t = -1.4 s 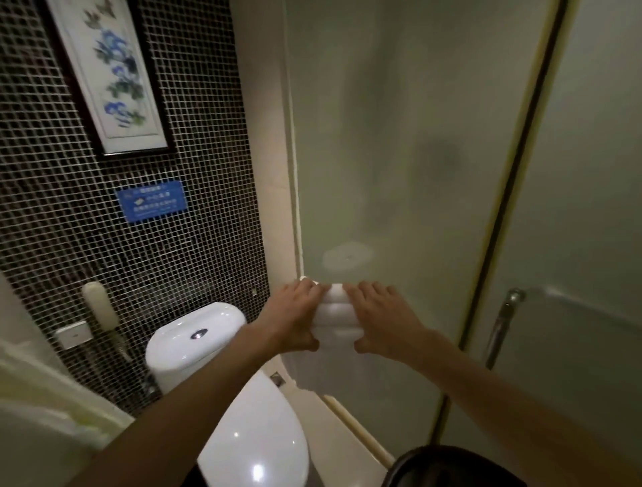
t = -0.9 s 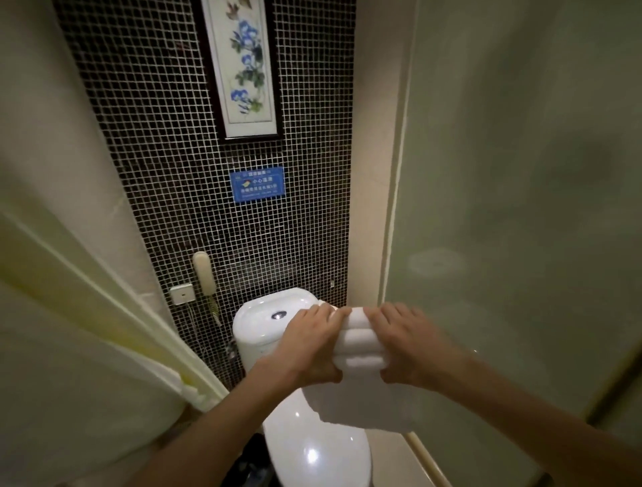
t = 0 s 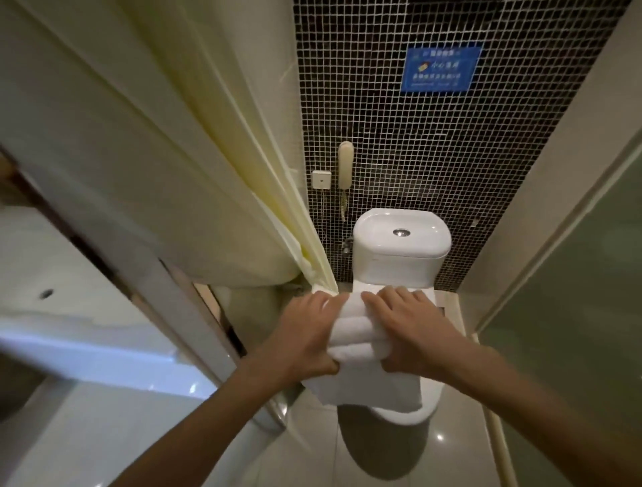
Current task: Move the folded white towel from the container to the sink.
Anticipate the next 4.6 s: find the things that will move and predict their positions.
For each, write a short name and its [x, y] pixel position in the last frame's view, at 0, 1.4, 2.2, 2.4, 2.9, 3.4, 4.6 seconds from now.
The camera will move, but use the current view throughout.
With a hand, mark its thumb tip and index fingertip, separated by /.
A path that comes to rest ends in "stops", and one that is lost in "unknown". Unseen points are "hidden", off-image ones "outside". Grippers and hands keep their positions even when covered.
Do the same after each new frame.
white towel: [353, 309] outside outside outside outside outside outside
folded white towel: [359, 363] outside outside outside outside outside outside
left hand: [340, 360]/[345, 295] outside outside outside outside outside outside
right hand: [381, 365]/[364, 302] outside outside outside outside outside outside

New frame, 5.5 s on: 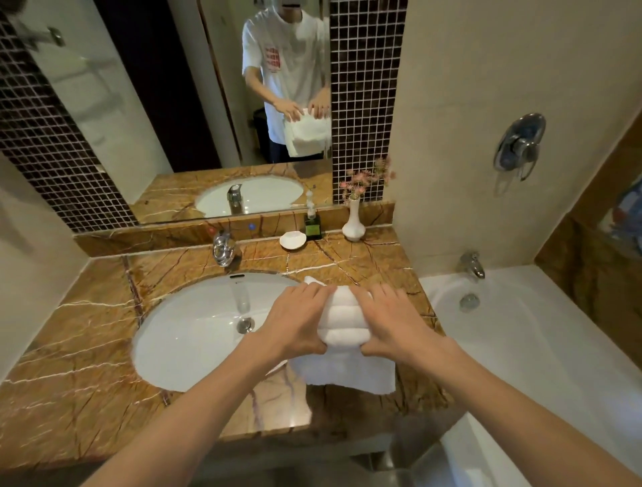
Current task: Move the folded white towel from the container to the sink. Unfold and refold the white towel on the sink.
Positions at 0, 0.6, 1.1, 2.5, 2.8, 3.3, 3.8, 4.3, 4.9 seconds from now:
white towel: [342, 300] [350, 261] [357, 237] [346, 282] [347, 284] [350, 288] [345, 282] [346, 291] [349, 309]
folded white towel: [344, 346] [348, 294] [357, 261] [345, 324] [345, 324] [345, 324] [345, 324] [345, 324] hidden
left hand: [328, 346]/[335, 288] [336, 285]/[343, 241] [344, 255]/[348, 217] [341, 276]/[338, 256] [341, 285]/[340, 267] [333, 255]/[322, 245] [328, 267]/[327, 264] [320, 310]/[321, 303] [318, 359]/[322, 346]
right hand: [356, 345]/[349, 284] [357, 285]/[353, 238] [366, 254]/[362, 215] [347, 291]/[352, 270] [344, 296]/[348, 271] [364, 264]/[362, 249] [367, 269]/[365, 262] [371, 317]/[368, 308] [376, 357]/[368, 349]

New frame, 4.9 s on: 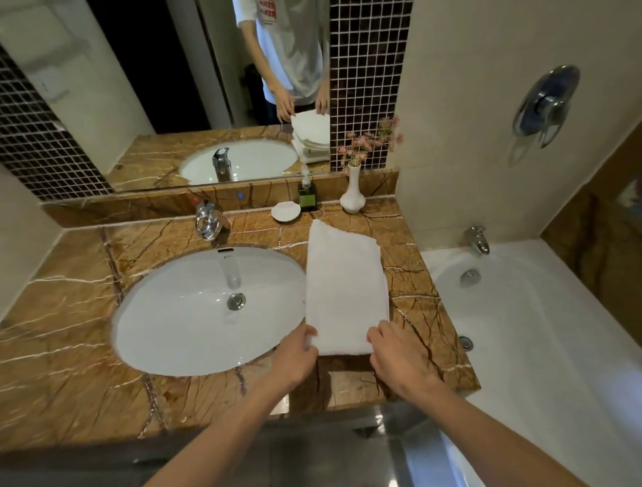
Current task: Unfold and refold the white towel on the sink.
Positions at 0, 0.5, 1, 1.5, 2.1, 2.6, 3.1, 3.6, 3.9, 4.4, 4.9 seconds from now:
white towel: [346, 289] [346, 290] [346, 290] [345, 286] [347, 275] [351, 276] [350, 282] [375, 256] [378, 250] [373, 241] [376, 236]
left hand: [311, 345]/[316, 331] [320, 295]/[313, 271] [325, 240]/[315, 225] [327, 219]/[324, 225] [320, 200]/[330, 203] [331, 195]/[341, 200] [338, 188]/[350, 190] [342, 184]/[361, 172] [340, 178]/[355, 163] [329, 150]/[341, 143] [320, 138]/[329, 141]
right hand: [375, 346]/[367, 335] [375, 310]/[367, 286] [362, 260]/[364, 241] [360, 250]/[361, 241] [374, 223]/[366, 203] [348, 219]/[334, 199] [359, 226]/[350, 220] [393, 187]/[406, 179] [399, 205]/[407, 183] [417, 179]/[420, 173] [421, 155]/[421, 155]

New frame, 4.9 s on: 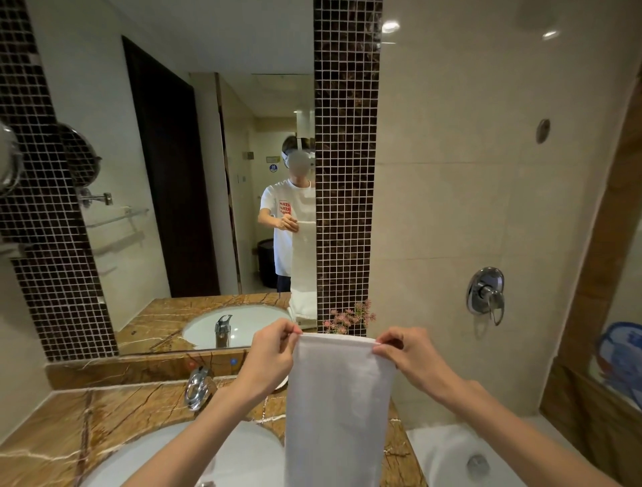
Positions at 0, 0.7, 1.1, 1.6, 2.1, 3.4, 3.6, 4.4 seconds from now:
white towel: [338, 417] [334, 426] [326, 440] [311, 443] [258, 467] outside outside outside
left hand: [297, 334]/[302, 337] [290, 340]/[308, 342] [300, 369]/[300, 350] [277, 379]/[281, 362] [150, 407]/[162, 408] outside outside outside
right hand: [369, 348]/[369, 348] [387, 344]/[371, 349] [364, 362]/[357, 356] [350, 353]/[340, 346] [234, 348]/[232, 317] outside outside outside

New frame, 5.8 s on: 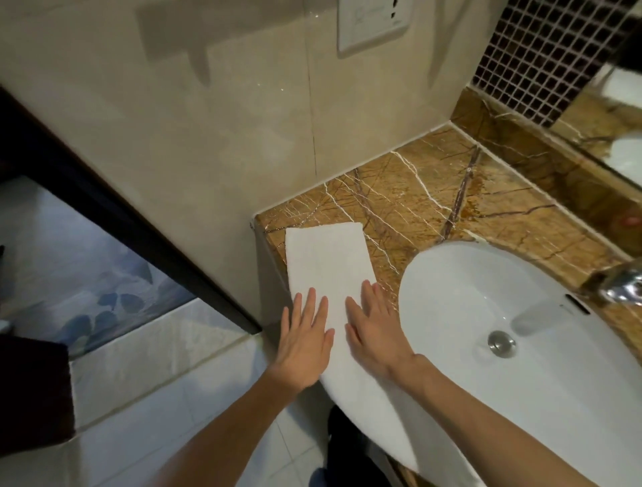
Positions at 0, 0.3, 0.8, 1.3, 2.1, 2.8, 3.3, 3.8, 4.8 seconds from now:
white towel: [346, 356] [356, 382] [362, 385] [372, 397] [387, 400] [406, 443] outside outside outside
left hand: [330, 325]/[322, 293] [330, 363]/[304, 331] [323, 373]/[324, 367] [328, 403]/[328, 385] [348, 395]/[350, 390] [384, 445]/[379, 406] outside/[426, 462] outside outside
right hand: [351, 320]/[351, 294] [366, 375]/[375, 341] [369, 421]/[388, 382] [416, 426]/[432, 426] [438, 439]/[451, 431] [455, 418]/[452, 408] [505, 443]/[488, 445] outside outside

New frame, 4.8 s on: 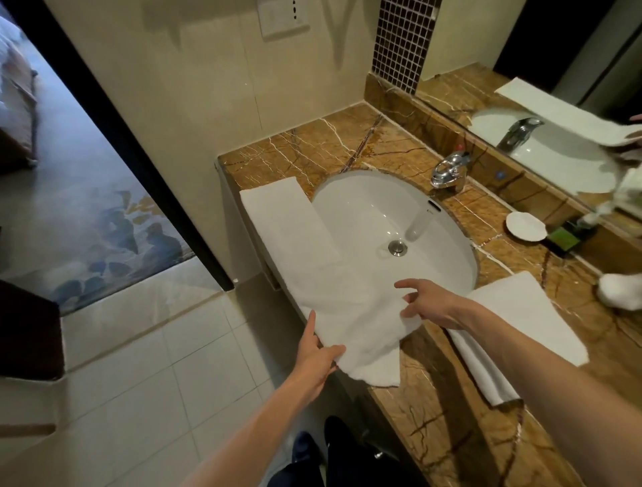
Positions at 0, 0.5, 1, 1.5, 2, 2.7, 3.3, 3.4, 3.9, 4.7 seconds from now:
white towel: [326, 286] [332, 292] [341, 301] [341, 306] [334, 294] [340, 289] [329, 274] [329, 274] [332, 279] [332, 280]
left hand: [346, 352]/[320, 309] [356, 363]/[326, 328] [372, 374]/[340, 337] [370, 382]/[344, 341] [362, 348]/[355, 315] [344, 300]/[334, 272] [406, 342]/[420, 327] [412, 353]/[427, 338] [418, 371]/[440, 355] [425, 366]/[430, 358]
right hand: [404, 317]/[393, 289] [410, 339]/[393, 302] [417, 333]/[405, 307] [402, 336]/[399, 319] [374, 350]/[371, 316] [368, 330]/[368, 306] [401, 371]/[411, 353] [413, 376]/[422, 361] [427, 389]/[453, 367] [433, 380]/[435, 381]

